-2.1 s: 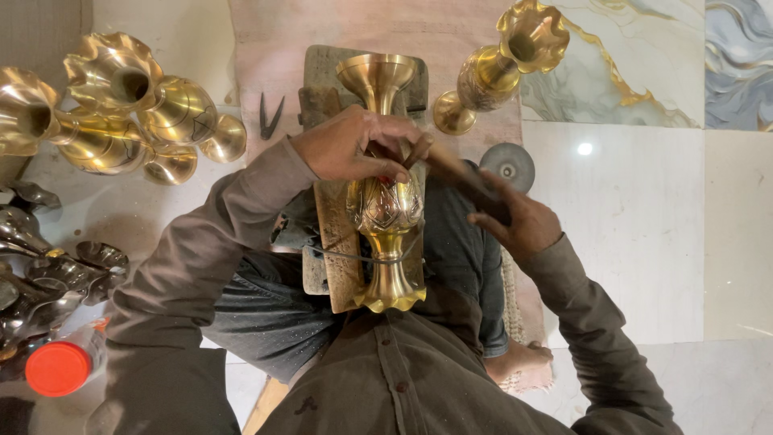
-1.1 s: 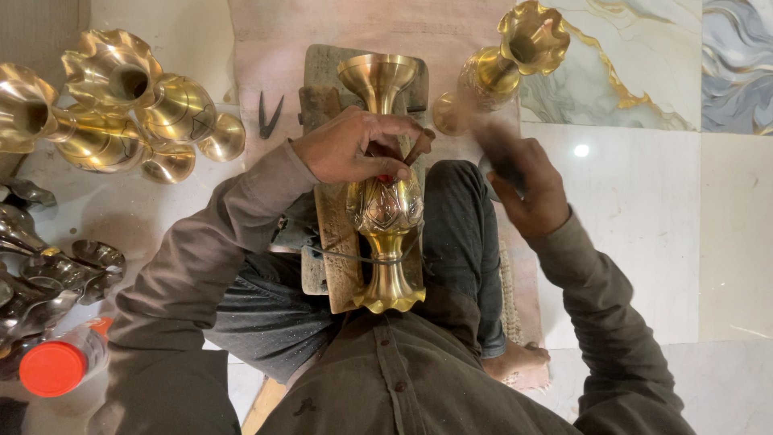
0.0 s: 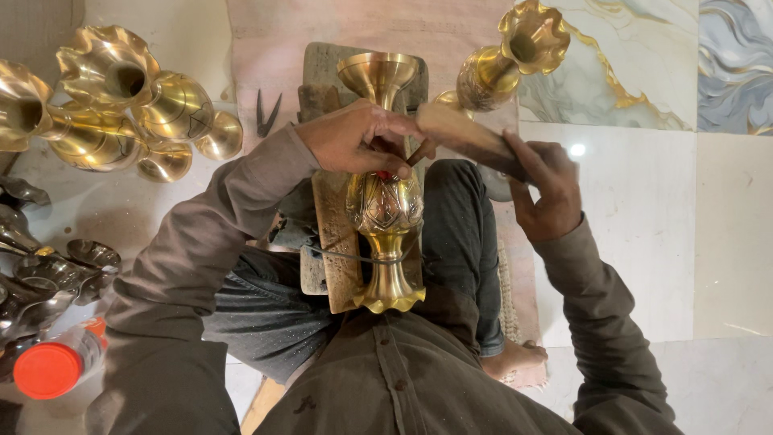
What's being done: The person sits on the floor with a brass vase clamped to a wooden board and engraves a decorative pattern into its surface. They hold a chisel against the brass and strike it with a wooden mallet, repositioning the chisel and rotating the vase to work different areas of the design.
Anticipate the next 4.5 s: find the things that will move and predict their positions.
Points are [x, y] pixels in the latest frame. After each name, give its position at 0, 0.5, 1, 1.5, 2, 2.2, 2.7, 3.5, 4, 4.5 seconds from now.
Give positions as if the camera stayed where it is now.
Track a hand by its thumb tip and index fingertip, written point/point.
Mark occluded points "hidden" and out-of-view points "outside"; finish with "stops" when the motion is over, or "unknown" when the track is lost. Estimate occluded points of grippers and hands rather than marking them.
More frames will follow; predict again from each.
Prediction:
wooden mallet stick: [477, 141] [484, 145] [511, 142] [550, 148] [466, 190] [467, 180] [564, 101] [475, 180] [449, 179] [460, 176]
small metal chisel: [418, 155] [419, 156] [421, 156] [420, 155] [418, 163] [416, 156] [416, 155] [391, 131] [371, 168] [405, 162]
left hand: [408, 175]/[434, 145] [409, 176]/[437, 148] [407, 178]/[436, 152] [404, 176]/[434, 154] [406, 187]/[423, 143] [408, 185]/[426, 136] [407, 182]/[425, 137] [394, 153]/[407, 121] [370, 188]/[370, 149] [399, 191]/[416, 146]
right hand: [509, 176]/[523, 134] [516, 183]/[520, 140] [520, 184]/[534, 140] [526, 183]/[550, 142] [485, 219]/[481, 178] [497, 210]/[489, 170] [514, 181]/[526, 133] [496, 216]/[494, 173] [476, 215]/[474, 165] [493, 207]/[480, 164]

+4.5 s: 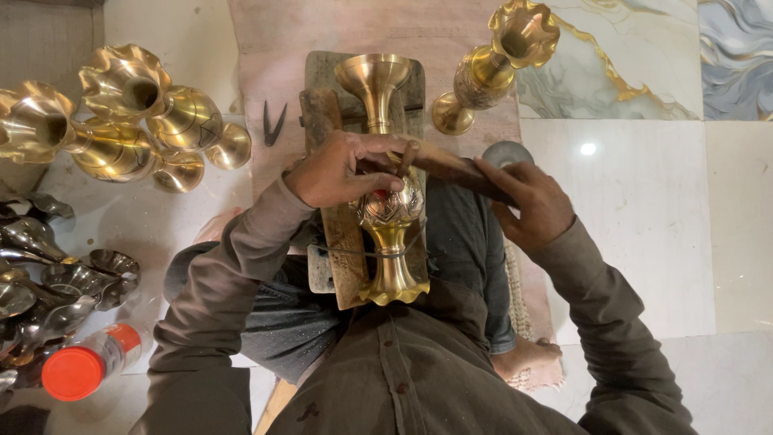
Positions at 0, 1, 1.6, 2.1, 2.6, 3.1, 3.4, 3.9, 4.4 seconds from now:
wooden mallet stick: [461, 173] [508, 147] [470, 150] [472, 149] [474, 153] [521, 111] [467, 152] [459, 158] [448, 120]
small metal chisel: [406, 161] [410, 162] [411, 163] [411, 164] [411, 166] [413, 166] [412, 167] [354, 138] [353, 176]
left hand: [401, 189]/[415, 145] [402, 189]/[417, 152] [402, 188]/[418, 150] [402, 190]/[422, 155] [401, 193]/[421, 155] [402, 187]/[424, 150] [400, 192]/[422, 155] [372, 160]/[367, 127] [368, 183]/[349, 161]
right hand: [496, 202]/[480, 159] [510, 183]/[519, 132] [506, 181]/[512, 141] [513, 186]/[506, 143] [515, 189]/[511, 145] [504, 181]/[512, 141] [507, 183]/[511, 145] [494, 192]/[487, 147] [492, 119]/[454, 101]

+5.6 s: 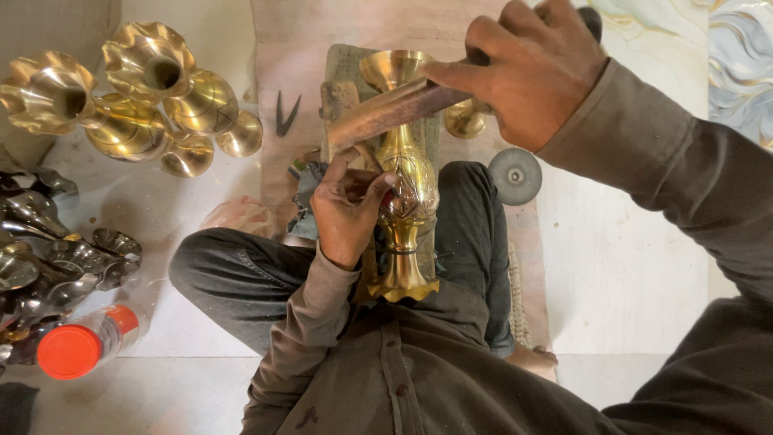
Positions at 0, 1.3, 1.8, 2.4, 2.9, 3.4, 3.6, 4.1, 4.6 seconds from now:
wooden mallet stick: [441, 92] [437, 90] [424, 100] [441, 92] [441, 93] [459, 137] [458, 146] [456, 131] [416, 10]
small metal chisel: [372, 162] [372, 157] [378, 160] [374, 161] [378, 161] [336, 145] [347, 141] [366, 141] [367, 137]
left hand: [390, 176]/[364, 149] [392, 174]/[368, 146] [397, 178]/[374, 146] [394, 175]/[371, 147] [396, 176]/[372, 148] [349, 155]/[329, 131] [365, 150]/[352, 128] [386, 155]/[363, 132] [386, 151]/[357, 124]
right hand: [494, 85]/[430, 70] [493, 78]/[429, 60] [489, 89]/[434, 73] [507, 92]/[456, 66] [498, 87]/[443, 67] [505, 144]/[479, 113] [502, 170]/[479, 129] [501, 132]/[499, 119] [407, 57]/[407, 7]

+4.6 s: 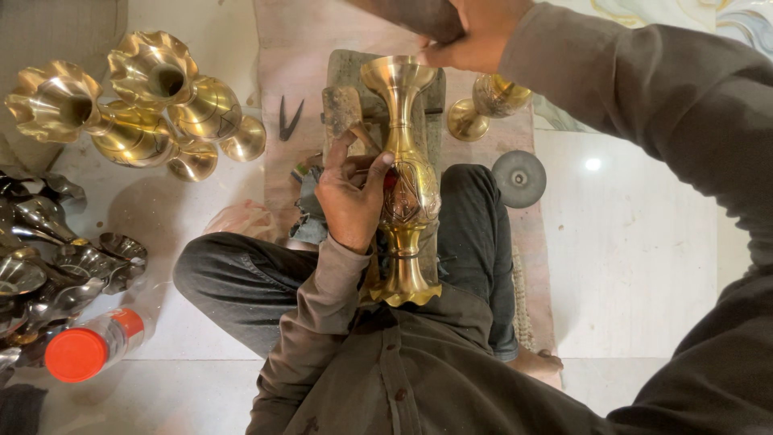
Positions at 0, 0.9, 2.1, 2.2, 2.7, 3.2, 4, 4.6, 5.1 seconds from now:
wooden mallet stick: [417, 14] [390, 60] [393, 64] [390, 90] [386, 67] [380, 44] [392, 95] [390, 51] [395, 98]
left hand: [387, 155]/[358, 128] [388, 156]/[361, 129] [391, 153]/[364, 126] [393, 152]/[364, 125] [394, 153]/[365, 124] [396, 152]/[372, 124] [395, 154]/[372, 125] stops
right hand: [408, 62]/[407, 12] [428, 79]/[409, 50] [429, 84]/[412, 57] [441, 82]/[417, 56] [425, 87]/[416, 63] [422, 92]/[412, 60] [436, 98]/[423, 72] [419, 100]/[410, 78] [422, 100]/[415, 75]

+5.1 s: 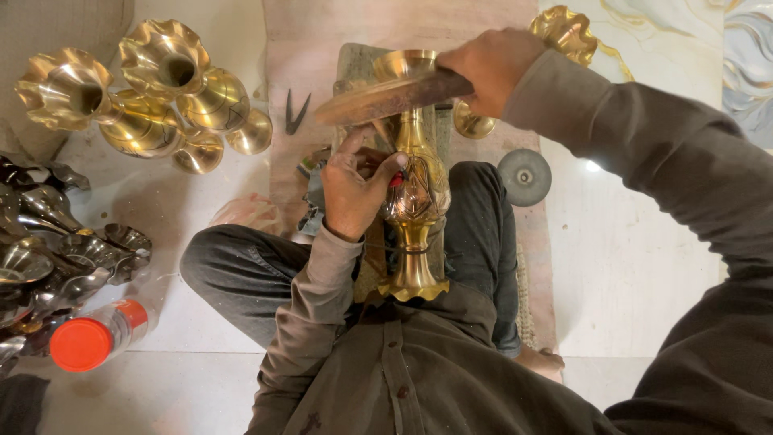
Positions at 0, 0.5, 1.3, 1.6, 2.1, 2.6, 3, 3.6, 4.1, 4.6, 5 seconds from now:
wooden mallet stick: [405, 93] [406, 92] [401, 52] [409, 52] [411, 88] [403, 99] [405, 48] [403, 93] [405, 99] [402, 93] [417, 75]
right hand: [432, 95]/[426, 70] [457, 93]/[439, 72] [433, 98]/[432, 74] [436, 98]/[428, 76] [429, 106]/[428, 81] [436, 104]/[433, 80] [430, 108]/[431, 85] [445, 106]/[442, 84] [442, 109]/[441, 86] [446, 105]/[440, 84] [431, 113]/[430, 97]

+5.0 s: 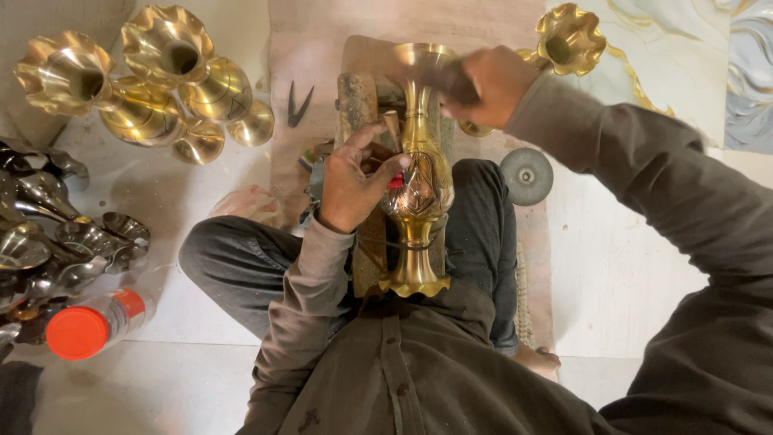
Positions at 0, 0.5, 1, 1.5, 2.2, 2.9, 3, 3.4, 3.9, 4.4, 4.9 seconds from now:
wooden mallet stick: [423, 70] [424, 65] [408, 99] [407, 98] [407, 98] [409, 102] [414, 78] [408, 100] [409, 104] [419, 88] [425, 72]
right hand: [436, 109]/[435, 92] [444, 106]/[440, 84] [450, 110]/[448, 91] [453, 113]/[446, 91] [450, 115]/[443, 89] [445, 116]/[441, 93] [451, 118]/[444, 94] [457, 115]/[445, 89] [443, 118]/[440, 103] stops

